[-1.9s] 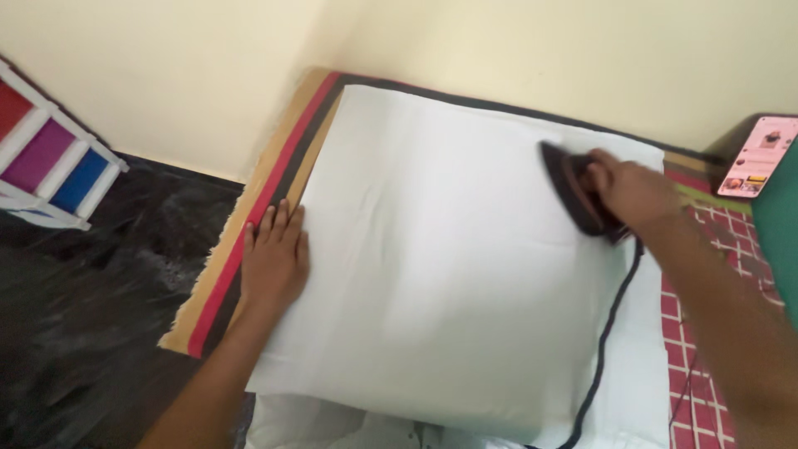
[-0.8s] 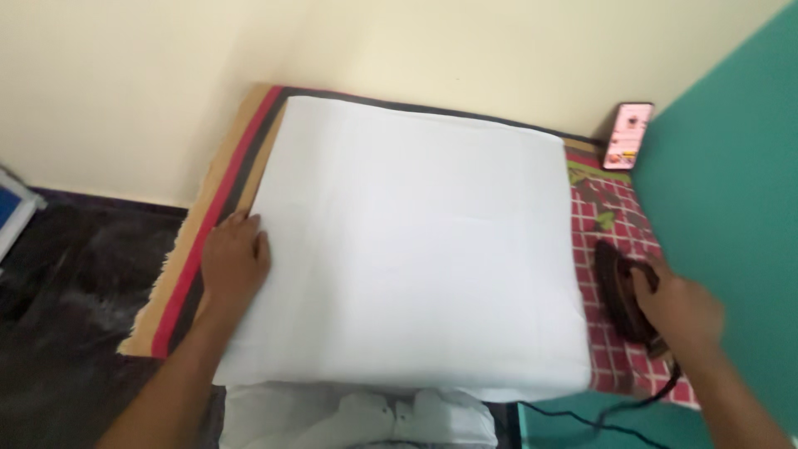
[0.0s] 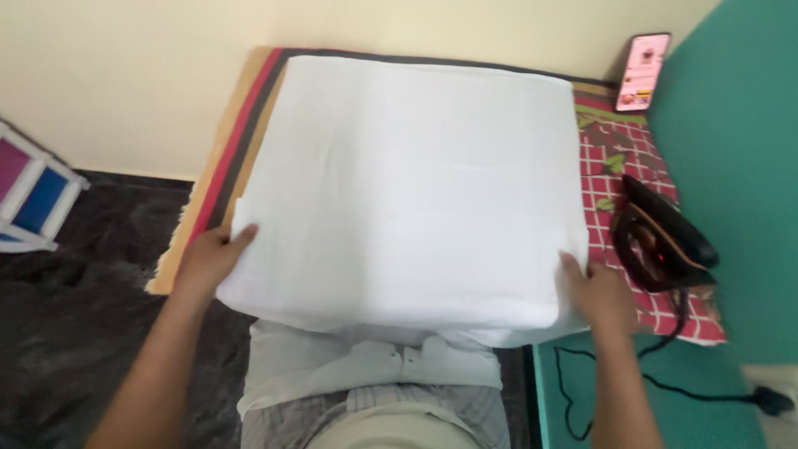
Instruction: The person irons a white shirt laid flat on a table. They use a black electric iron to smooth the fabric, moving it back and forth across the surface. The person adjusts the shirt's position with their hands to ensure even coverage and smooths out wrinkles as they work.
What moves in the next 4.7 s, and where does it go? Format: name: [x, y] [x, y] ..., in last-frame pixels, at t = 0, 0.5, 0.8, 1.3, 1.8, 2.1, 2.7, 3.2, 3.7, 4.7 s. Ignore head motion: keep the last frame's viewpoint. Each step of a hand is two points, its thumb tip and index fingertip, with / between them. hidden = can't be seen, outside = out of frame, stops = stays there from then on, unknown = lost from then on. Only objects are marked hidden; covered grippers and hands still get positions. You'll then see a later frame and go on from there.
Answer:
black electric iron: [663, 239] [663, 239] [663, 239] [663, 239] [663, 239] [663, 239] [649, 243] [512, 179] [514, 131] [524, 107]
white shirt: [411, 206] [429, 222] [430, 230] [423, 225] [425, 212] [419, 211] stops
left hand: [258, 230]/[245, 244] [234, 256]/[225, 268] [259, 271]/[249, 260] [364, 182]/[364, 153] [343, 105]/[327, 77] [341, 104]/[322, 75] [332, 121]/[324, 98] [312, 131]/[299, 107] [316, 118]/[301, 93] [313, 100]/[297, 77]
right hand: [569, 258]/[585, 275] [604, 302]/[602, 315] [567, 309]/[591, 303] [452, 196]/[450, 168] [518, 120]/[538, 100] [519, 107]/[551, 88] [599, 274]/[625, 246] [518, 155]/[536, 154] [510, 110]/[539, 105] [519, 82]/[546, 82]

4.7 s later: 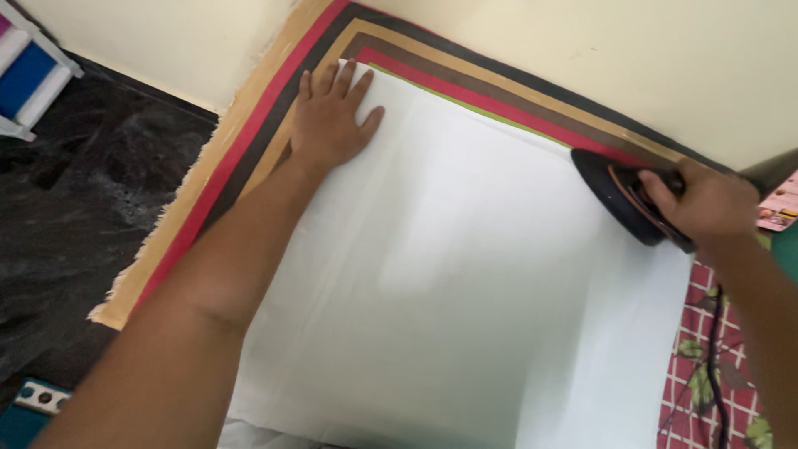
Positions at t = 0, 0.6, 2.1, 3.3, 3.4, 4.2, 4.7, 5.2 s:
black electric iron: [626, 197] [554, 174] [665, 241] [645, 225] [642, 221] [638, 213] [679, 270] [675, 359]
left hand: [379, 109]/[367, 69] [367, 100]/[359, 68] [353, 90]/[351, 62] [359, 91]/[359, 67] [361, 90]/[360, 68] [358, 91]/[359, 67] [358, 91]/[356, 66] [356, 143]/[334, 91]
right hand: [646, 177]/[676, 187] [556, 151]/[586, 169] [680, 220]/[716, 239] [660, 208]/[693, 211] [656, 202]/[691, 204] [653, 194]/[683, 190] [709, 246]/[726, 263] [718, 330]/[706, 340]

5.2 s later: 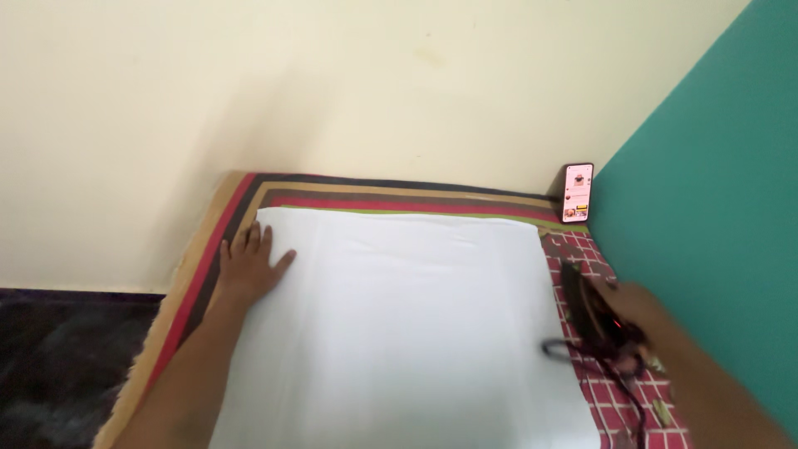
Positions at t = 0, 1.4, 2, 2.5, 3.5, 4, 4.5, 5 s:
black electric iron: [596, 318] [480, 360] [536, 376] [541, 387] [368, 355] [326, 342] [297, 358] [238, 356]
white shirt: [405, 331] [405, 331] [405, 331] [405, 331] [438, 346] [434, 329] [430, 323] [444, 337]
left hand: [291, 254]/[265, 226] [302, 417]/[288, 387] [287, 399]/[271, 363] [289, 387]/[271, 351] outside outside outside outside
right hand: [592, 281]/[598, 293] [501, 381]/[503, 359] [549, 384]/[538, 358] [554, 392]/[545, 369] [355, 366]/[355, 345] [304, 344]/[310, 324] [265, 366]/[267, 345] [217, 350]/[224, 335]

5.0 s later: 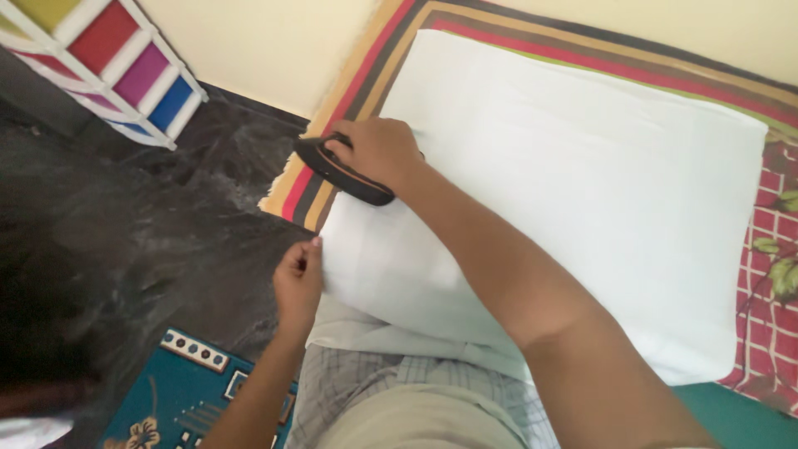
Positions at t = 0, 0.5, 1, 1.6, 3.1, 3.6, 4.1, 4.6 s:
black electric iron: [344, 170] [530, 243] [727, 313] outside outside stops
white shirt: [542, 212] [533, 215] [509, 216] [519, 226] [543, 150] [522, 176] [522, 192] [521, 227]
left hand: [317, 243]/[324, 254] [327, 254]/[321, 259] [324, 256]/[318, 266] [324, 263]/[326, 270] outside [403, 47]/[389, 59] [349, 233]/[337, 228] [336, 245]/[323, 244]
right hand: [332, 146]/[338, 137] [526, 240]/[534, 215] [764, 298]/[792, 289] outside outside [702, 145]/[721, 158] [685, 352]/[686, 357] [724, 367]/[729, 371]

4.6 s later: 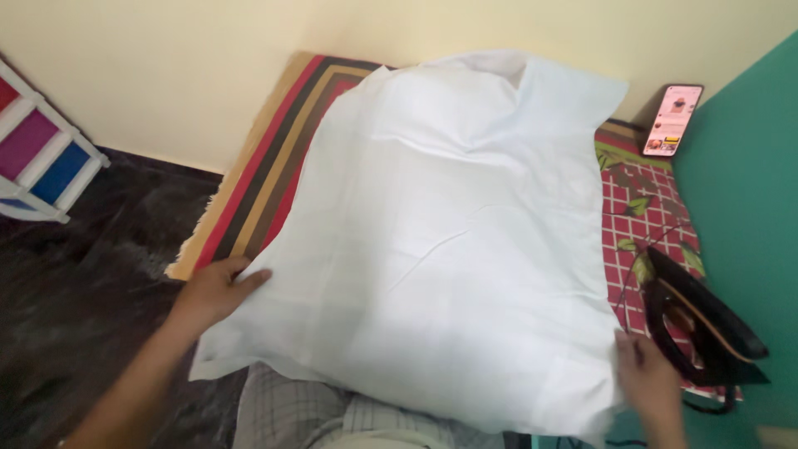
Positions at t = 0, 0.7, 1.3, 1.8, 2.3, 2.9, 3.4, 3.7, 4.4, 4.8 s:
white shirt: [443, 243] [432, 237] [436, 213] [446, 189] [449, 196] [451, 186] [454, 188] [453, 230] [437, 246] [439, 248]
left hand: [267, 276]/[253, 279] [278, 241]/[261, 240] [357, 84]/[369, 109] [352, 39]/[357, 25] [361, 74]/[338, 66] [340, 65]/[329, 56] [302, 224]/[288, 199] [294, 238]/[274, 239] [268, 258]/[245, 265] [267, 261]/[247, 263]
right hand: [621, 338]/[627, 342] [572, 305]/[598, 288] [555, 195]/[582, 185] [566, 191]/[592, 180] [581, 162]/[601, 167] [581, 121]/[605, 121] [575, 298]/[610, 283] [588, 318]/[613, 327] [587, 338]/[595, 353] [593, 347]/[609, 350]

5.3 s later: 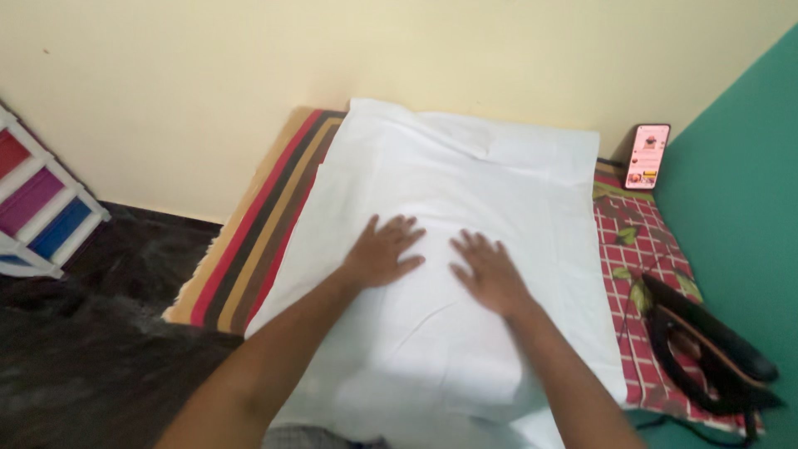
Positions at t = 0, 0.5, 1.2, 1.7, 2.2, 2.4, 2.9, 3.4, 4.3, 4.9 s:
black electric iron: [704, 347] [704, 347] [704, 347] [704, 347] [704, 347] [704, 347] [704, 347] [704, 347] [591, 315] [610, 312]
white shirt: [449, 274] [459, 242] [461, 230] [466, 241] [456, 240] [461, 235] [458, 262] [441, 261] stops
left hand: [421, 262]/[422, 231] [412, 182]/[405, 161] [417, 179]/[417, 166] [412, 170]/[406, 151] [454, 267]/[453, 241] [369, 278]/[354, 243] [295, 292]/[277, 274] [369, 296]/[366, 277] [500, 317]/[484, 280] [494, 322]/[494, 287]
right hand: [454, 270]/[454, 242] [474, 204]/[482, 184] [456, 184]/[458, 166] [499, 216]/[506, 193] [474, 265]/[483, 239] [544, 302]/[568, 278] [608, 359]/[629, 332] [627, 377]/[646, 354] [616, 294]/[622, 277] [631, 289]/[632, 271]

